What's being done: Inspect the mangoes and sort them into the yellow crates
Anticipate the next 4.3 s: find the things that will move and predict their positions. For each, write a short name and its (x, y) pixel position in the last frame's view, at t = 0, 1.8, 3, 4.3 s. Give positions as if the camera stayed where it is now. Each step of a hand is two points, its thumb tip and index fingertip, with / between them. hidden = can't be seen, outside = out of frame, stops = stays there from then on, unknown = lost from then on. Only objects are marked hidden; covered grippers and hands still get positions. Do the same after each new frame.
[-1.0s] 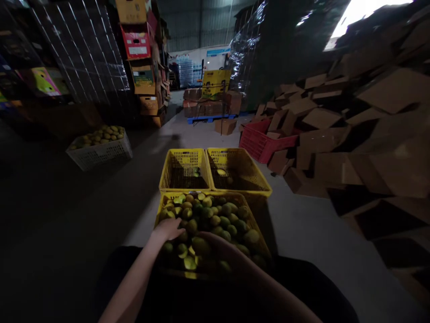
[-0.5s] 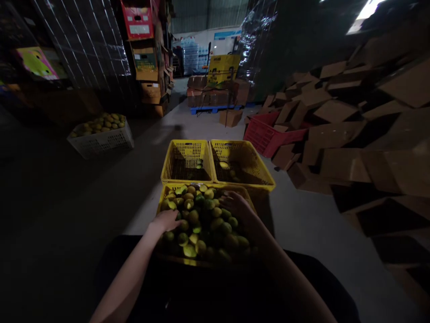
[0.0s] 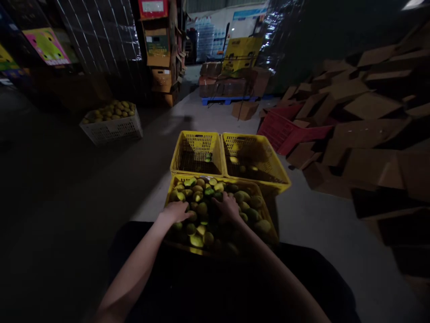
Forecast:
small green mango: hidden (283, 180) (232, 199) (222, 203)
left hand: (191, 214)/(188, 209) (216, 195)/(221, 184) (201, 180)/(206, 182) (194, 182)/(200, 189)
right hand: (214, 199)/(221, 195) (292, 179)/(279, 178) (234, 194)/(227, 199) (213, 212)/(219, 195)

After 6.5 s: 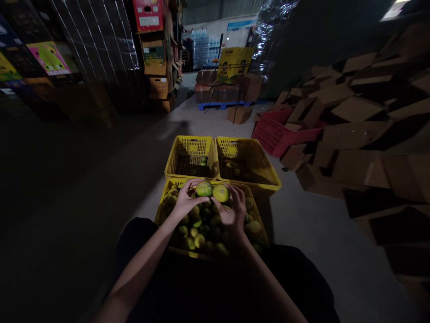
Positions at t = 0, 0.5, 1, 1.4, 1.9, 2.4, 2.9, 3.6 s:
left hand: (204, 195)/(199, 182) (197, 184)/(196, 181) (202, 188)/(203, 185) (200, 186)/(199, 186) (206, 192)/(205, 192) (201, 189)/(200, 189) (206, 193)/(204, 188) (207, 201)/(200, 188)
right hand: (216, 197)/(223, 184) (218, 202)/(224, 187) (218, 197)/(216, 188) (224, 191)/(218, 191) (214, 197)/(210, 194) unknown

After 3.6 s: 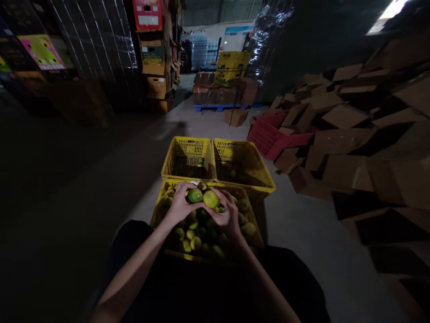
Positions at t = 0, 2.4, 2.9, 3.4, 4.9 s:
yellow mango: (211, 199) hidden (217, 202) (239, 205) hidden
left hand: (205, 203)/(197, 190) (185, 190)/(188, 187) (184, 190)/(190, 183) (204, 214)/(204, 214) (172, 213)/(170, 209)

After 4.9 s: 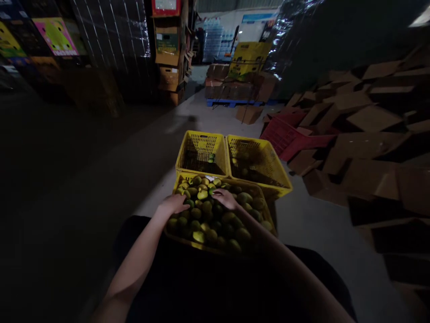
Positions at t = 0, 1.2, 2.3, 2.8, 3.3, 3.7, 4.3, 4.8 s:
yellow-green mango: hidden (256, 186) (261, 195) (260, 194) (247, 190) (250, 191) (240, 196) (233, 195)
large green mango: hidden hidden hidden hidden (224, 183) (229, 188) (223, 191) (219, 192)
left hand: (189, 206)/(186, 202) (211, 213)/(207, 208) (209, 209)/(205, 202) (214, 205)/(212, 191) (222, 185)/(222, 179) (232, 197)/(225, 179) (220, 180)/(228, 199) (213, 183)/(222, 199)
right hand: (212, 192)/(213, 193) (261, 180)/(260, 181) (260, 187)/(263, 187) (259, 187)/(262, 186) (253, 188)/(249, 184) (251, 191)/(250, 183) (245, 183)/(237, 189) (234, 184)/(228, 192)

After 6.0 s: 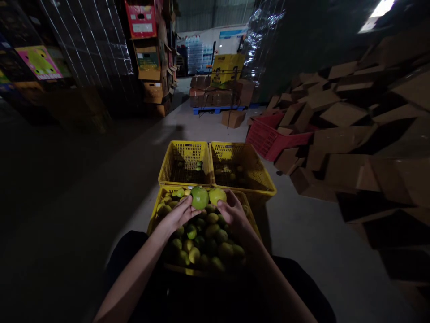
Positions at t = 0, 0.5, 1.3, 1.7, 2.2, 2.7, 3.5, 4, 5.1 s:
yellow-green mango: (217, 196) (216, 197) (199, 196) (199, 196) (190, 199) (191, 200) (189, 202) (193, 199) (190, 199)
large green mango: (199, 197) (198, 194) (188, 207) (189, 205) (199, 205) (208, 199) (205, 201) (205, 208) (217, 207)
left hand: (194, 194)/(199, 196) (190, 193)/(191, 193) (183, 196)/(187, 194) (183, 196)/(186, 193) (192, 191)/(195, 191) (199, 213)/(198, 190) (191, 212)/(197, 190) (193, 190)/(196, 192) (190, 194)/(193, 191)
right hand: (216, 201)/(221, 195) (221, 198)/(220, 194) (197, 197)/(199, 190) (184, 216)/(190, 195) (193, 215)/(199, 192) (203, 206)/(210, 189) (198, 209)/(208, 194) (205, 197)/(201, 203) (224, 189)/(213, 199)

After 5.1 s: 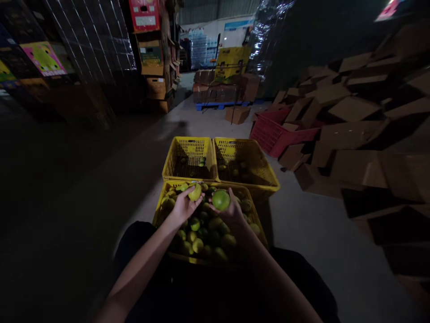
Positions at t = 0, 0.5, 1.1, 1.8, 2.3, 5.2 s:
large green mango: (221, 200) (220, 203) (220, 207) (221, 203) (221, 202) (241, 168)
left hand: (195, 187)/(197, 185) (192, 184)/(198, 188) (189, 189)/(197, 189) (186, 189)/(189, 188) (189, 187)/(195, 188) (187, 192)/(188, 190)

